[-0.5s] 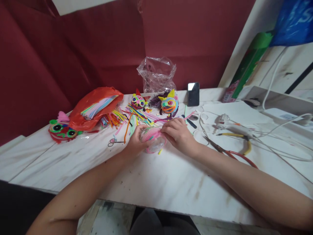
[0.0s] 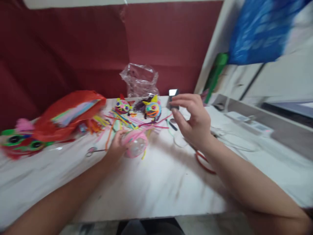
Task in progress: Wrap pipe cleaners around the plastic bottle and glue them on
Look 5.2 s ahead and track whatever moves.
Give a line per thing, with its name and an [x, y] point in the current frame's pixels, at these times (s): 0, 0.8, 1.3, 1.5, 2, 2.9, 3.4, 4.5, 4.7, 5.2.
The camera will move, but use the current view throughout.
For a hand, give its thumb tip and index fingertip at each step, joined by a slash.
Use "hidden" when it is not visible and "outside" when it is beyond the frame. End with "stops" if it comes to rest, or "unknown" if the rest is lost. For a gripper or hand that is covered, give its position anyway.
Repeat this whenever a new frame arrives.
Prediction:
white hot glue gun: [202, 126] [202, 126] [219, 99] [188, 111] [162, 147] [160, 147] [161, 146] stops
left hand: [133, 142]/[127, 133] [133, 135]/[126, 129] unknown
right hand: [175, 110]/[171, 106] [203, 125]/[205, 122] [212, 108]/[207, 107] [182, 124]/[177, 125] [160, 155]/[156, 158] [159, 155]/[157, 160] stops

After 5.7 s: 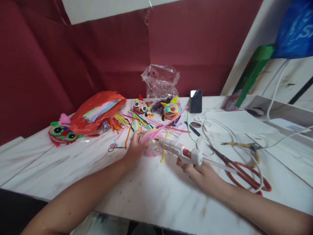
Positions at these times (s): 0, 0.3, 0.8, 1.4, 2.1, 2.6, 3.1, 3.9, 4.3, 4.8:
white hot glue gun: [182, 152] [181, 153] [182, 152] [182, 154] [183, 153] [185, 150] [231, 104] [229, 124] [228, 132] [228, 132]
left hand: [151, 141]/[145, 133] [151, 140]/[145, 132] [152, 141]/[145, 133] [152, 141]/[145, 133] [152, 142]/[146, 133] [151, 141]/[144, 132] [150, 136]/[144, 130] [154, 143]/[146, 133] [154, 146]/[147, 134] [155, 146]/[148, 134]
right hand: [182, 161]/[181, 167] [183, 160]/[180, 166] [182, 161]/[180, 167] [183, 163]/[179, 168] [182, 162]/[179, 168] [184, 159]/[183, 166] [228, 119]/[227, 116] [194, 125]/[188, 123] [164, 143]/[162, 144] [161, 144]/[164, 147]

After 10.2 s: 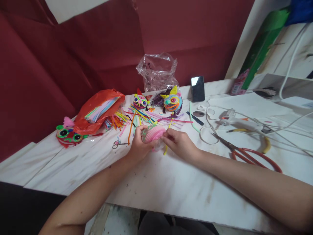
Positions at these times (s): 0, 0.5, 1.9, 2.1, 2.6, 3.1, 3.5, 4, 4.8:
left hand: [158, 141]/[147, 128] [156, 140]/[147, 127] [154, 139]/[147, 127] [155, 140]/[148, 127] [155, 139]/[147, 128] [153, 137]/[145, 127] [154, 138]/[147, 127] [148, 132]/[147, 128] [154, 139]/[145, 127]

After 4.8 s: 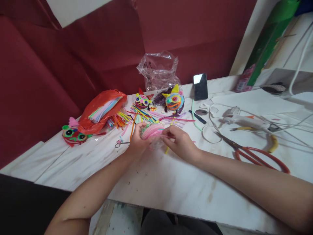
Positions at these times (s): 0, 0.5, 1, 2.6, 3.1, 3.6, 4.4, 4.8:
white hot glue gun: [237, 116] [237, 116] [237, 116] hidden [252, 102] [222, 123] [196, 148] [194, 151]
left hand: [155, 138]/[146, 126] [155, 136]/[145, 125] [153, 136]/[147, 126] [142, 127]/[144, 124] [142, 126]/[145, 124] [152, 137]/[144, 122] unknown
right hand: [163, 136]/[165, 138] [164, 136]/[164, 138] [165, 130]/[161, 128] unknown

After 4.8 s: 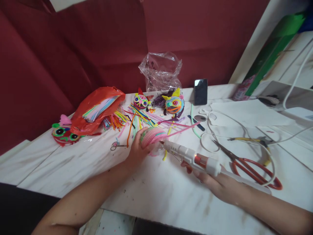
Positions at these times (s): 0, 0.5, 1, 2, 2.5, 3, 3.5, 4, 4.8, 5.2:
white hot glue gun: [194, 160] [193, 160] [193, 158] [193, 157] [193, 158] [195, 154] [192, 158] [214, 141] [211, 134] [211, 134]
left hand: [154, 145]/[147, 129] [155, 145]/[147, 129] [153, 143]/[146, 129] [154, 143]/[147, 129] [154, 143]/[147, 129] [152, 141]/[145, 128] [155, 143]/[147, 129] [150, 139]/[145, 128] [152, 142]/[146, 128] [152, 145]/[145, 128]
right hand: [193, 168]/[184, 169] [192, 169]/[184, 169] [192, 168]/[185, 169] [194, 167]/[186, 168] [192, 166]/[186, 168] [194, 163]/[189, 168] [192, 167]/[186, 171] [207, 146]/[200, 147] [203, 131]/[199, 126] [164, 142]/[165, 143]

